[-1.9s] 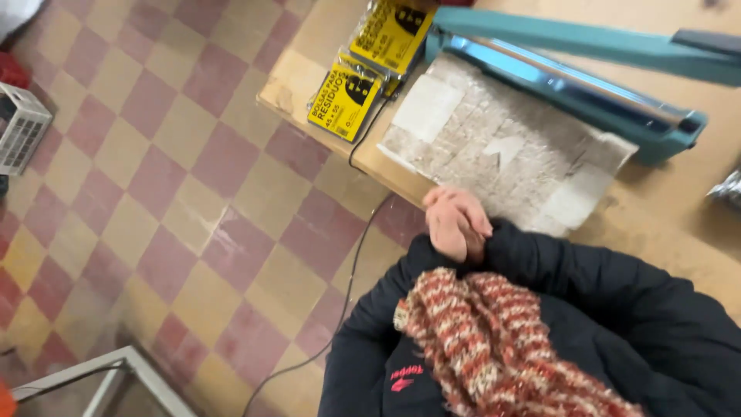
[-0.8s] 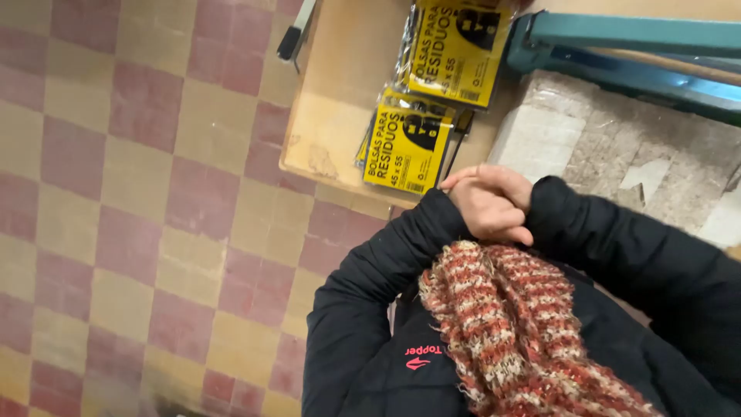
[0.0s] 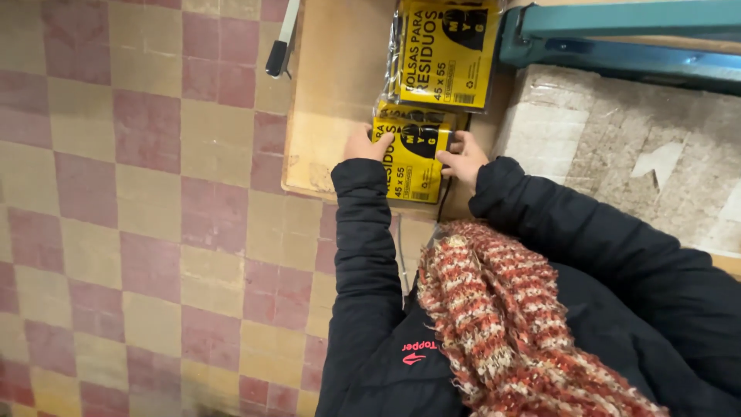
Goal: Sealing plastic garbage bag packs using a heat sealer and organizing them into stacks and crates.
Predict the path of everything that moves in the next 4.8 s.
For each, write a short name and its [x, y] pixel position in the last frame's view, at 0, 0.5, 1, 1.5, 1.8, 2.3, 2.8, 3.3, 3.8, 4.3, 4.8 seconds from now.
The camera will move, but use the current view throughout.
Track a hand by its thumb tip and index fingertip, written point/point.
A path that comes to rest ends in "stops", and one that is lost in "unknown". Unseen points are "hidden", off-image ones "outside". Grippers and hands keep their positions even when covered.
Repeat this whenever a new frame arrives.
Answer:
teal heat sealer lever arm: [666, 19] [666, 19] [666, 19] [666, 19] [666, 19] [666, 19] [666, 19] [666, 19] [666, 18] [629, 32] [623, 40]
yellow garbage bag pack: [412, 160] [414, 157] [624, 208] [557, 119] [552, 105] [560, 95] [565, 93] [609, 89] [612, 81] stops
yellow garbage bag pack: hidden hidden [619, 185] [647, 125] [638, 113] [650, 106] [652, 105] [719, 103] [709, 99] stops
left hand: [390, 137]/[370, 131] [382, 168]/[374, 150] [531, 175]/[544, 164] [529, 66]/[525, 67] [519, 55]/[506, 55] [522, 46]/[504, 59] [518, 53]/[503, 63] [576, 69]/[558, 71] [657, 164]/[697, 114] [663, 157]/[704, 112] [418, 124]/[403, 110]
right hand: [438, 154]/[453, 136] [454, 156]/[453, 126] outside/[737, 180] outside outside outside outside outside outside outside [723, 33]/outside

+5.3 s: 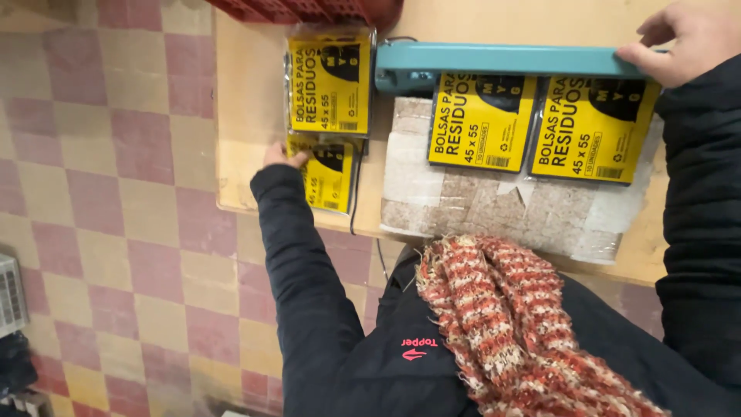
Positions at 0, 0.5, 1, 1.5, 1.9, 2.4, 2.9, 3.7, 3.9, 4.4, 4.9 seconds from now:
teal heat sealer lever arm: [550, 60] [553, 49] [565, 51] [593, 52] [684, 53] stops
yellow garbage bag pack: [592, 129] [592, 129] [592, 129] [592, 129] [626, 101] [666, 109] [511, 90] [694, 167] [683, 161] outside outside
yellow garbage bag pack: [322, 174] [318, 117] [341, 100] [314, 94] [403, 218] [478, 180] [468, 182] [459, 167] [461, 161] [494, 168] [483, 176]
yellow garbage bag pack: [329, 86] [329, 86] hidden hidden hidden hidden hidden hidden hidden hidden [547, 140]
left hand: [305, 155]/[289, 148] [284, 84]/[284, 78] [312, 38]/[298, 51] [251, 78]/[246, 87] [359, 144]/[349, 146] [447, 127]/[438, 130] [441, 131]/[434, 131] [422, 112]/[412, 115] [422, 109]/[413, 112] [447, 121]/[438, 124] [436, 126]/[432, 125]
right hand: [628, 54]/[651, 42] [628, 36]/[650, 29] [622, 39]/[645, 32] [662, 12]/[675, 1] [653, 93]/[695, 70] [709, 93]/[718, 64] [542, 77]/[552, 49] [719, 163]/[727, 142] [714, 151]/[722, 143] [573, 136]/[567, 118] [592, 100]/[582, 100]

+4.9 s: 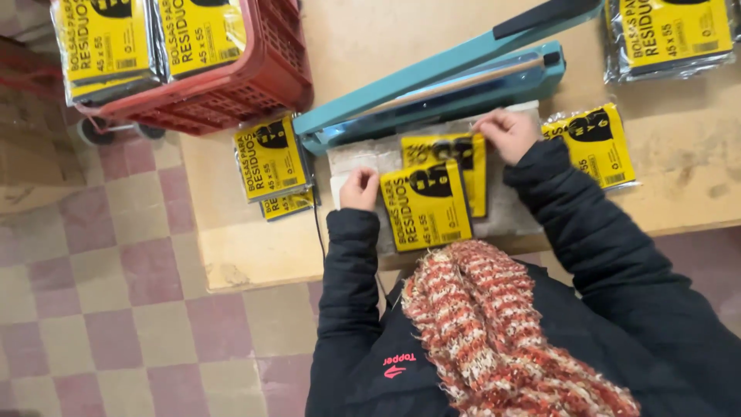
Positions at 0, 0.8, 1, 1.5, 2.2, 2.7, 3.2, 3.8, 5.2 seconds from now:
teal heat sealer lever arm: [452, 63] [452, 63] [452, 63] [452, 63] [452, 63] [452, 63] [445, 54] [444, 64] [430, 78]
yellow garbage bag pack: [425, 206] [401, 141] [401, 143] [399, 136] [395, 134] [393, 143] [394, 135] stops
yellow garbage bag pack: [454, 162] [489, 105] [489, 103] [488, 106] [481, 105] stops
left hand: [375, 176]/[372, 175] [351, 126]/[342, 130] [354, 126]/[343, 130] [351, 122]/[343, 135] [367, 137]/[351, 129] [362, 146]/[351, 133] [448, 189]/[439, 133] [485, 187]/[483, 132] [269, 185]/[262, 196]
right hand: [482, 126]/[476, 128] [520, 74]/[540, 57] [521, 69]/[539, 62] [519, 69]/[535, 66] [441, 130]/[434, 109] [407, 147]/[400, 106] [474, 21]/[491, 15] [474, 35]/[489, 33] [504, 49]/[506, 54]

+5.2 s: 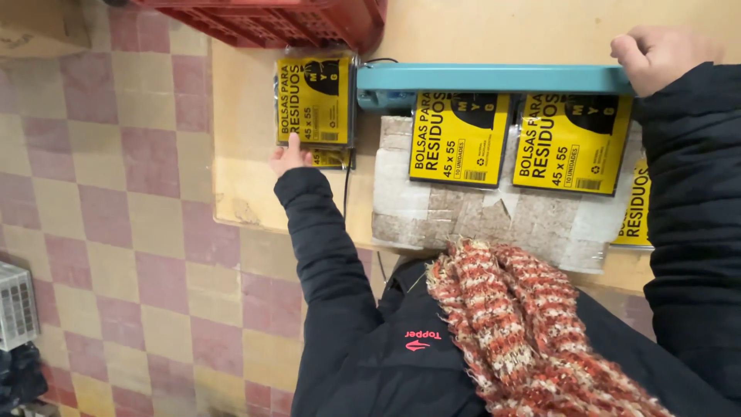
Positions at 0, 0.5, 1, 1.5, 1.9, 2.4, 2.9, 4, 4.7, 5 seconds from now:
teal heat sealer lever arm: [527, 78] [533, 72] [526, 69] [535, 69] [535, 49] stops
yellow garbage bag pack: [459, 138] [459, 138] [456, 136] [461, 131] [460, 123] [465, 136] [647, 171] [651, 194] stops
yellow garbage bag pack: [571, 141] [571, 141] [571, 141] [571, 141] [571, 141] [566, 127] hidden hidden hidden hidden
yellow garbage bag pack: [314, 101] [310, 97] [311, 123] [311, 123] [311, 123] [311, 123] [311, 123] [293, 100] [407, 211] [441, 220]
left hand: [293, 135]/[282, 144] [298, 128]/[271, 137] [434, 135]/[405, 121] [445, 130]/[408, 111] [444, 125]/[411, 107] [426, 132]/[416, 120] [434, 158]/[423, 147] [286, 119]/[277, 125] [390, 194]/[377, 168] [402, 168]/[408, 162]
right hand: [625, 48]/[621, 52] [624, 29]/[623, 43] [614, 23]/[619, 37] outside/[631, 16] [614, 98]/[622, 93] [583, 105]/[605, 89] [682, 178]/[712, 157] [453, 177]/[456, 173] [451, 172]/[449, 157] [512, 178]/[498, 172]

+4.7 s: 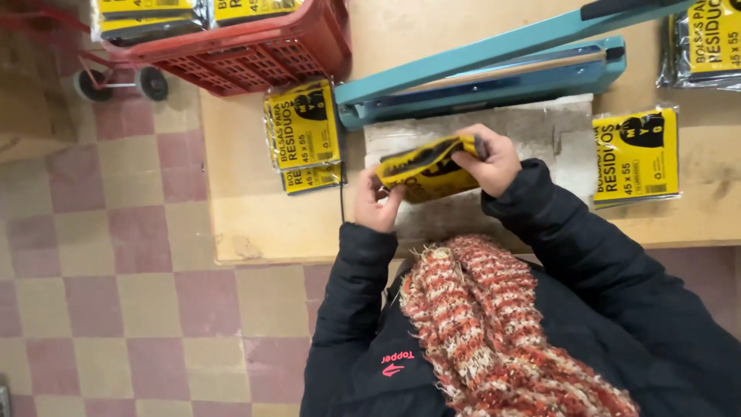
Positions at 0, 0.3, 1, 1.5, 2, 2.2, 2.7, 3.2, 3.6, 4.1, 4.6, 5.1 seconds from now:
teal heat sealer lever arm: [515, 42] [515, 42] [515, 42] [515, 42] [515, 42] [498, 37] [475, 65] [484, 72] [484, 70] [460, 56] [459, 56] [505, 42]
yellow garbage bag pack: [431, 174] [462, 181] [415, 129] [426, 122] [427, 122] [429, 117] [435, 112] stops
yellow garbage bag pack: hidden hidden [513, 113] [511, 113] [523, 102] [529, 98] stops
yellow garbage bag pack: [302, 124] [302, 124] [302, 124] [302, 124] [302, 124] [302, 124] [302, 124] [302, 124] [302, 130] [292, 120] [286, 123] [434, 184]
left hand: [403, 187]/[387, 164] [410, 162]/[414, 157] [368, 115]/[357, 120] [378, 107]/[366, 112] [378, 107]/[365, 116] [378, 105]/[366, 113] [508, 161]/[514, 118] [439, 146]/[431, 143] [301, 168]/[297, 168] [290, 142]/[274, 140] [281, 151]/[258, 140] [399, 190]/[395, 165]
right hand: [457, 151]/[453, 139] [511, 149]/[498, 148] [544, 75]/[560, 56] [543, 71]/[566, 63] [568, 60]/[594, 63] [545, 2]/[575, 2] [525, 21]/[544, 11] [532, 31]/[546, 28] [540, 29]/[555, 32] [521, 7]/[531, 11] [518, 10]/[528, 13] [567, 10]/[571, 5]

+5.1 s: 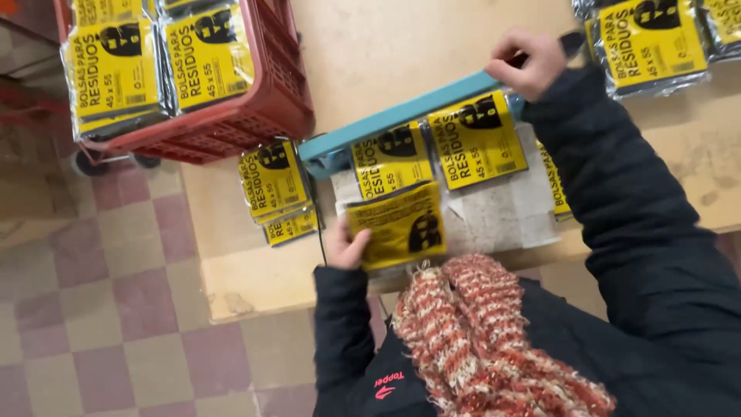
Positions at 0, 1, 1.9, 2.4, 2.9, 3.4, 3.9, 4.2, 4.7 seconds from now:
yellow garbage bag pack: [478, 140] [395, 174] [561, 170] [582, 173] stops
yellow garbage bag pack: [396, 226] [369, 247] [393, 197] [444, 219] [431, 234] [386, 188] [384, 187] [385, 184] [384, 181]
yellow garbage bag pack: hidden hidden hidden hidden [448, 198] [459, 176] [461, 162] stops
left hand: [367, 232]/[361, 209] [340, 246]/[354, 219] [354, 213]/[344, 188] [402, 223]/[393, 209] [380, 210]/[379, 207] [344, 173]/[335, 176] [342, 174]/[335, 181] [342, 172]/[335, 181] [340, 168]/[332, 178]
right hand: [487, 70]/[490, 65] [420, 159]/[429, 149] [526, 183]/[547, 149] [464, 191]/[465, 183] [479, 184]/[470, 184] [489, 132]/[484, 127] [491, 112]/[499, 98] [486, 113]/[490, 115] [451, 209]/[442, 166]

